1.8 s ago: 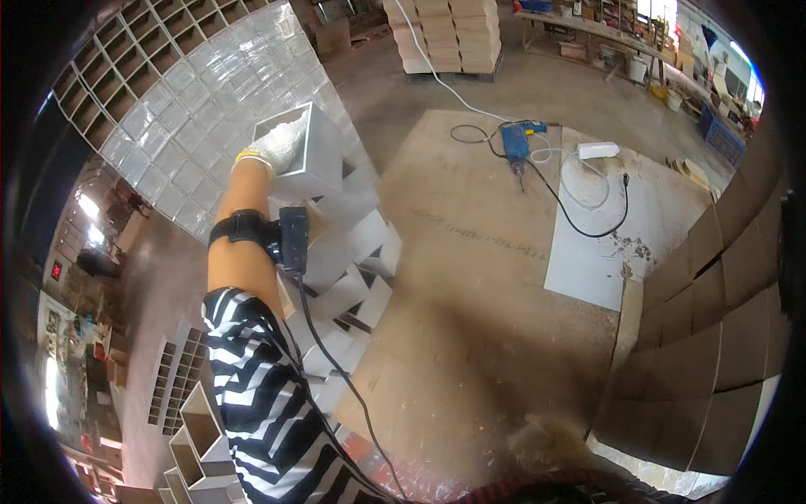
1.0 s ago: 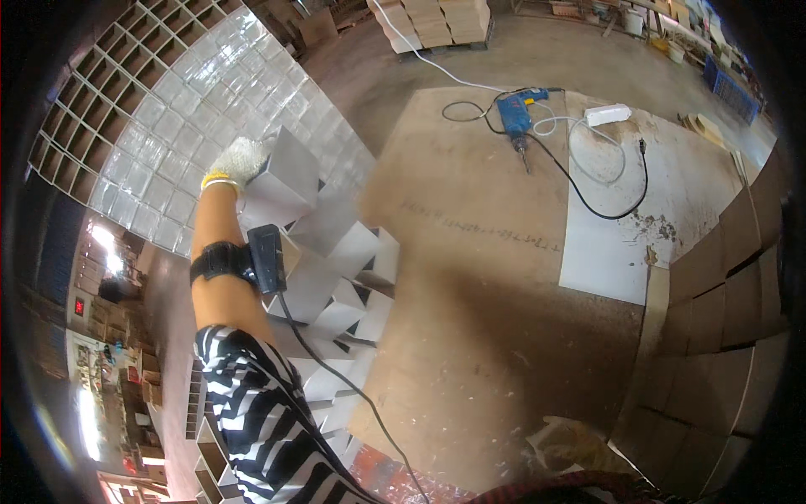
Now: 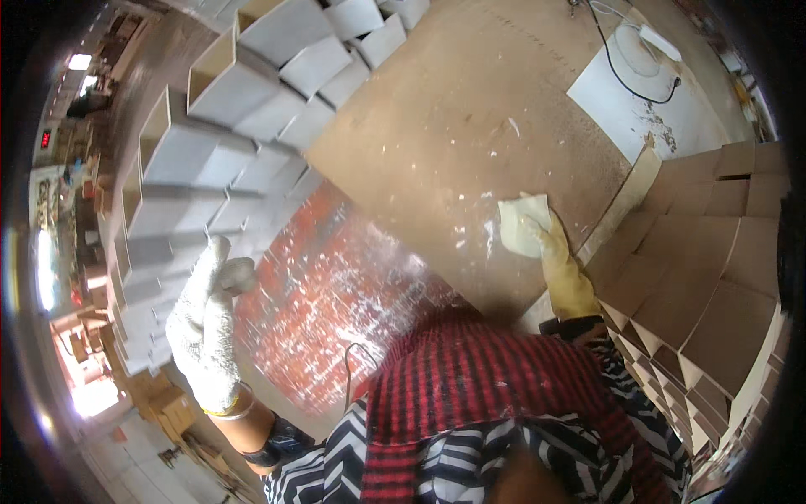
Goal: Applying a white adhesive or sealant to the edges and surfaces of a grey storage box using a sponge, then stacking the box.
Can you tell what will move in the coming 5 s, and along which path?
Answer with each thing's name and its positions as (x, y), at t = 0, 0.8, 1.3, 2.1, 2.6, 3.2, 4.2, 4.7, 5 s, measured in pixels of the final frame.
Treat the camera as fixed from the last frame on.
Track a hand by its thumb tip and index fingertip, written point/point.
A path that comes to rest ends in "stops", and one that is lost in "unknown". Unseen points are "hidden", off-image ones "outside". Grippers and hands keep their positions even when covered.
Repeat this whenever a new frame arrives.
pale yellow sponge: (523, 224) (525, 330) (541, 434) (588, 462) (575, 452) (588, 464) (630, 458) (661, 414) (668, 402)
open fiberboard storage box: hidden hidden hidden hidden hidden (723, 437) (723, 437) (726, 432) (650, 477)
left hand: (214, 288)/(220, 240) (327, 375)/(335, 361) (370, 388)/(378, 376) (430, 429)/(435, 420) (414, 435)/(420, 427) (428, 426)/(433, 416) (721, 384)/(729, 349) (717, 425)/(688, 417) outside
right hand: (527, 223)/(523, 197) (529, 317)/(537, 282) (550, 422)/(566, 390) (597, 453)/(606, 432) (586, 446)/(594, 424) (598, 455)/(608, 434) (630, 450)/(641, 436) (655, 409)/(668, 403) (662, 403)/(673, 394)

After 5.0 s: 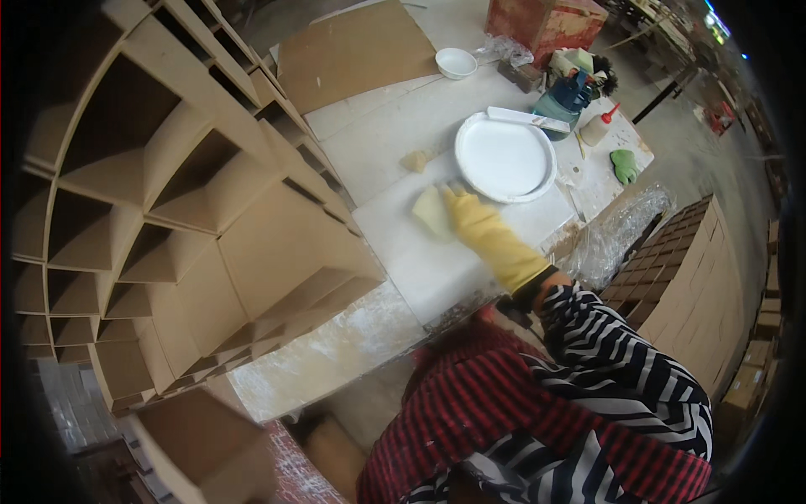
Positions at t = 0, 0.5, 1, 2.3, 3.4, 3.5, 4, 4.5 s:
open fiberboard storage box: (205, 447) (428, 348) (453, 298) (442, 288) (452, 276) stops
small white-stained applicator wad: (458, 194) (458, 194) (475, 215) (442, 261) (448, 322) (459, 305) (475, 278) (459, 236)
left hand: (242, 493)/(216, 488) (425, 386)/(420, 378) (428, 324)/(427, 313) (421, 288)/(410, 268) (418, 281)/(408, 262) stops
right hand: (462, 204)/(451, 183) (474, 220)/(466, 196) (478, 228)/(478, 219) (440, 269)/(438, 256) (461, 315)/(445, 315) (473, 303)/(457, 303) (480, 282)/(477, 273) (459, 237)/(459, 230)

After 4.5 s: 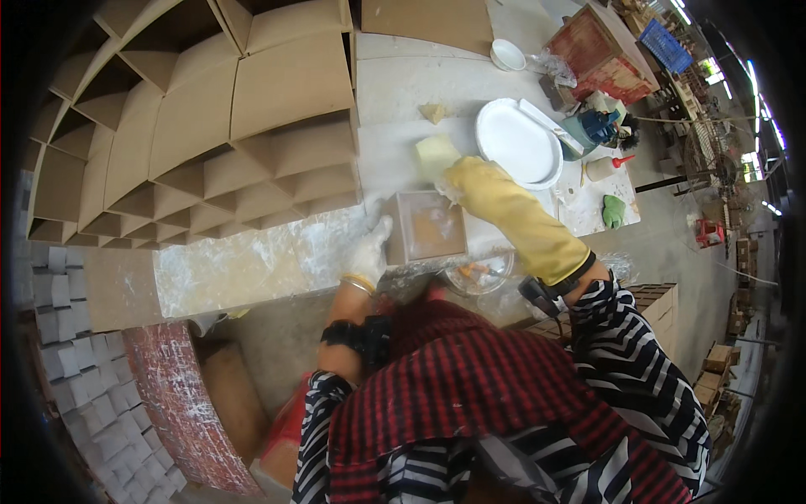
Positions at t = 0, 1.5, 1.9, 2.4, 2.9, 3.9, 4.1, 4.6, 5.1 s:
small white-stained applicator wad: (447, 190) (404, 202) (427, 248) (439, 206) (413, 201) hidden hidden (470, 248) (463, 251)
left hand: (384, 217)/(380, 202) (384, 220)/(382, 204) (386, 218)/(383, 202) (382, 218)/(381, 201) (384, 216)/(384, 201) (405, 208)/(388, 200) (406, 204)/(396, 191) (398, 211)/(387, 193) (395, 214)/(387, 201)
right hand: (450, 188)/(450, 183) (417, 199)/(421, 196) (429, 236)/(435, 231) (436, 218)/(433, 219) (411, 201)/(419, 194) (488, 213)/(485, 209) (491, 209)/(486, 206) (477, 260)/(472, 251) (463, 254)/(459, 250)

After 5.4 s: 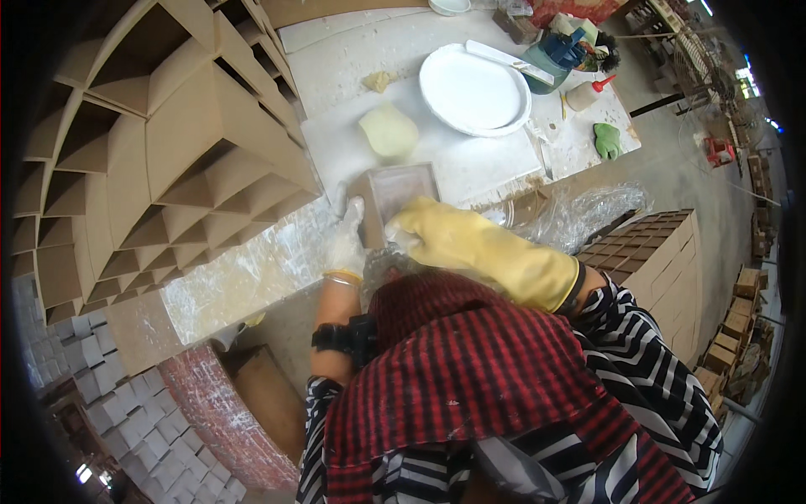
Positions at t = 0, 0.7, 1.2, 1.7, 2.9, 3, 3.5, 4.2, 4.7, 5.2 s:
small white-stained applicator wad: (399, 236) (424, 197) (433, 203) (407, 229) (426, 145) (421, 153) (430, 162) (454, 215) (422, 219) (410, 241)
left hand: (358, 200)/(345, 184) (357, 195)/(352, 178) (356, 194)/(348, 178) (360, 193)/(354, 178) (411, 243)/(425, 207) (411, 240)/(421, 206) (413, 259)/(423, 223) (424, 237)/(420, 203) (397, 250)/(358, 197) (401, 242)/(356, 195)
right hand: (409, 238)/(392, 228) (429, 197)/(425, 190) (445, 200)/(444, 198) (417, 212)/(403, 211) (427, 146)/(420, 139) (423, 155)/(415, 145) (438, 161)/(428, 152) (459, 213)/(450, 206) (433, 227)/(423, 221) (429, 241)/(418, 240)

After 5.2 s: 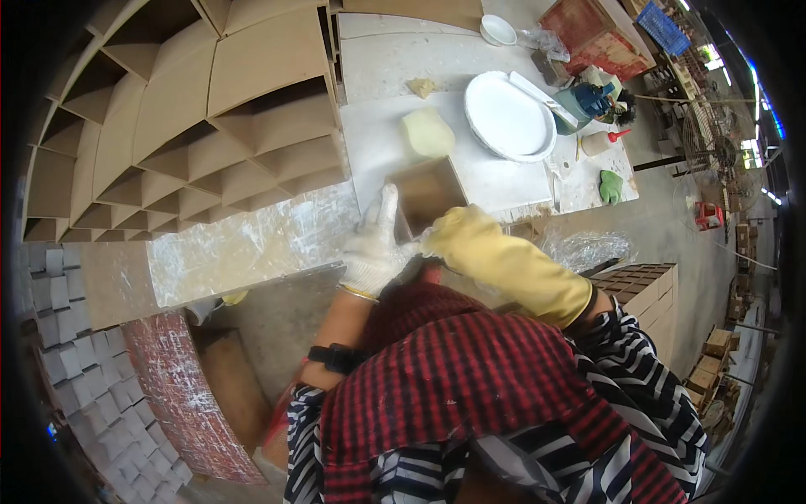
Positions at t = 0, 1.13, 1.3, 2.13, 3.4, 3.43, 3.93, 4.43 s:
pale yellow sponge: (427, 132) (427, 132) (427, 132) (427, 132) (427, 132) (427, 132) (412, 133) (444, 117)
open fiberboard storage box: (426, 199) (420, 195) (423, 197) (429, 196) (437, 189) (440, 188) (419, 194) (431, 191)
small white-stained applicator wad: (427, 241) (387, 197) (396, 190) (436, 158) (494, 175) (496, 173) stops
left hand: (417, 241)/(385, 186) (425, 219)/(393, 180) (418, 221)/(383, 188) (418, 218)/(382, 189) (424, 213)/(416, 174) (432, 212)/(428, 176) (439, 226)/(437, 195) (412, 162)/(378, 136)
right hand: (445, 244)/(434, 242) (397, 187)/(396, 184) (394, 161)/(392, 157) (448, 155)/(441, 147) (488, 175)/(486, 155) (487, 171)/(485, 148) (406, 145)/(407, 116) (472, 117)/(435, 76)

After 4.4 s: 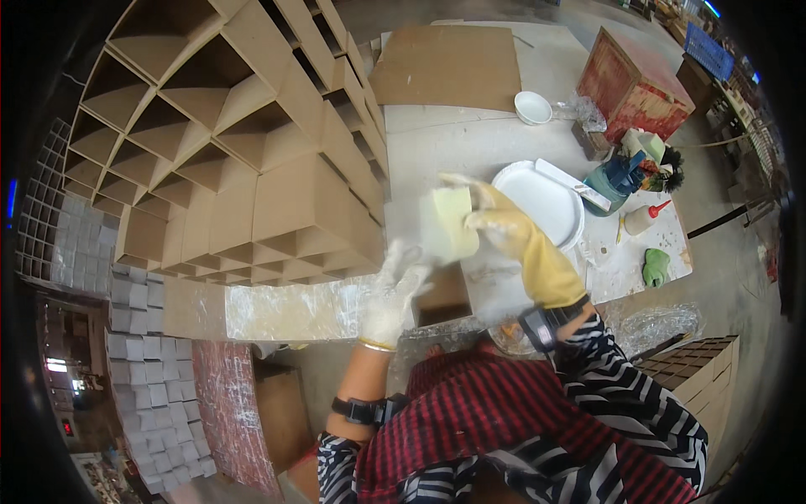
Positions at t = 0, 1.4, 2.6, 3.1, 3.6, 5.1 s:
pale yellow sponge: (450, 224) (533, 258) (387, 280) (401, 291) (511, 219) (568, 202)
open fiberboard storage box: (438, 290) hidden hidden (435, 236) (479, 241) (470, 228)
right hand: (468, 226)/(446, 182) (532, 275)/(550, 236) (419, 293)/(379, 232) (427, 305)/(396, 249) (505, 245)/(506, 186) (549, 223)/(589, 170)

